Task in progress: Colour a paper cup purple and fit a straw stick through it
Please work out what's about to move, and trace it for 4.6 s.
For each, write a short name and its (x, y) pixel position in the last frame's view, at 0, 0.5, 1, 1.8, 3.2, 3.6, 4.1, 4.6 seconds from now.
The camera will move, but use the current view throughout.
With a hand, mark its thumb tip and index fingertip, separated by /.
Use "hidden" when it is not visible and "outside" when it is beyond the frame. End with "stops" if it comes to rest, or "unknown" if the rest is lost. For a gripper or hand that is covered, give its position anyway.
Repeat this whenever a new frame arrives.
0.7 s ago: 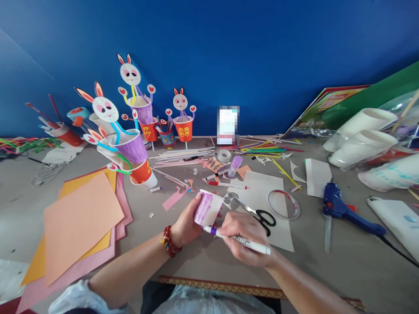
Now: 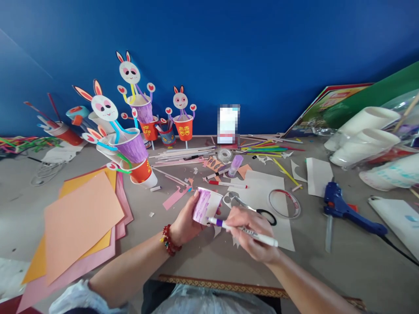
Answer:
purple marker with white barrel: (244, 231) (242, 222) (236, 237) (241, 231) (249, 219) (243, 229) (248, 220) (250, 226)
right hand: (231, 226)/(225, 228) (233, 220)/(226, 219) (227, 231)/(223, 235) (232, 224)/(225, 226) (238, 215)/(231, 213) (235, 222)/(228, 222) (238, 216)/(230, 215) (240, 220)/(234, 216)

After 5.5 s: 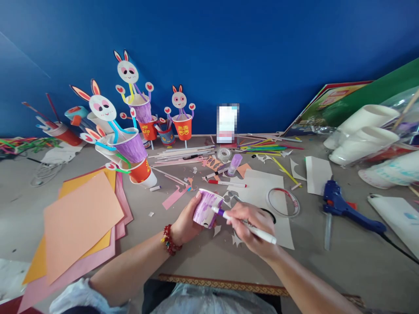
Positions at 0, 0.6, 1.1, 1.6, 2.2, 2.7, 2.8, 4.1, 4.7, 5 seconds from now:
purple marker with white barrel: (244, 225) (242, 226) (242, 226) (238, 236) (239, 231) (244, 221) (241, 226) (248, 218) stops
right hand: (233, 218)/(226, 220) (232, 220)/(224, 222) (231, 222)/(223, 223) (229, 226)/(222, 230) (229, 224)/(222, 226) (234, 216)/(226, 213) (233, 219)/(225, 218) (237, 215)/(229, 212) stops

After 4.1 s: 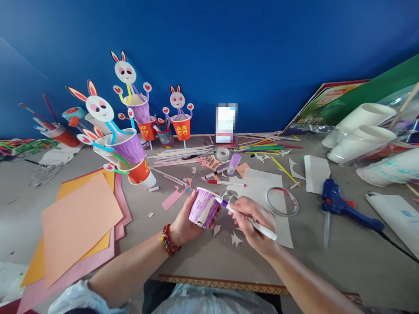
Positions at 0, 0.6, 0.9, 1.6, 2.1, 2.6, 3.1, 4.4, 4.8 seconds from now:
purple marker with white barrel: (247, 218) (247, 218) (248, 217) (245, 224) (243, 225) (242, 225) (235, 242) (236, 234) (236, 235)
right hand: (236, 214)/(228, 212) (236, 215)/(228, 212) (236, 215)/(228, 213) (236, 216)/(229, 214) (233, 221)/(226, 220) (231, 223)/(223, 222) (226, 232)/(218, 238) (227, 230)/(220, 233) (228, 229)/(221, 230)

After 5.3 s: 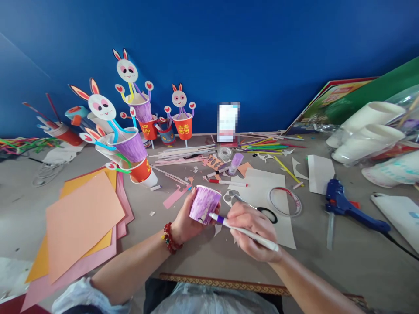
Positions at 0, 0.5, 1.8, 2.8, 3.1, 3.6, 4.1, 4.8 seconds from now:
paper cup with purple colouring: (205, 204) (204, 202) (205, 204) (205, 205) (206, 207) (207, 209) (208, 210) (210, 212)
purple marker with white barrel: (244, 231) (245, 234) (241, 233) (238, 232) (242, 224) (245, 222) (239, 231) (239, 242)
left hand: (195, 186)/(218, 194) (196, 185)/(217, 194) (197, 188)/(215, 196) (196, 187)/(216, 195) (198, 188)/(219, 200) (200, 190)/(219, 199) (201, 193)/(215, 195) (202, 193)/(211, 192)
right hand: (234, 226)/(228, 226) (236, 229)/(230, 230) (232, 229)/(226, 232) (232, 229)/(226, 231) (233, 220)/(228, 221) (234, 218)/(229, 217) (230, 225)/(224, 228) (230, 231)/(224, 237)

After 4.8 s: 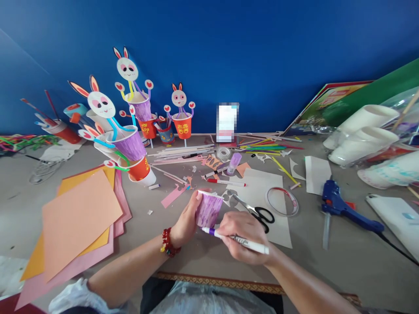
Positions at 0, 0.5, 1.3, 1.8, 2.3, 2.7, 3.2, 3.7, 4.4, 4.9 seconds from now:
purple marker with white barrel: (236, 240) (246, 221) (249, 223) (254, 220) (256, 225) (251, 225) (244, 226) (245, 226) (250, 220) (251, 221)
left hand: (201, 191)/(210, 191) (201, 194)/(209, 192) (208, 208)/(209, 191) (201, 200)/(207, 187) (200, 201)/(203, 186) (209, 204)/(207, 187) (218, 215)/(208, 189) (213, 209)/(204, 188) (203, 199)/(204, 186) (206, 202)/(209, 188)
right hand: (228, 229)/(222, 235) (234, 218)/(227, 218) (239, 217)/(231, 214) (244, 211)/(237, 211) (244, 214)/(239, 214) (240, 216)/(233, 215) (234, 219)/(228, 218) (235, 218)/(229, 215) (239, 210)/(234, 210) (240, 212)/(235, 212)

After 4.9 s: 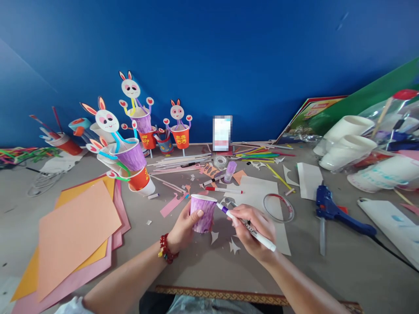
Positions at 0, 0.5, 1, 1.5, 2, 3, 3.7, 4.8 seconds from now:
left hand: (204, 210)/(207, 197) (196, 202)/(215, 212) (194, 206)/(214, 214) (192, 203)/(214, 214) (187, 200)/(212, 212) (191, 196)/(214, 204) (191, 196)/(215, 210) (196, 197)/(217, 221)

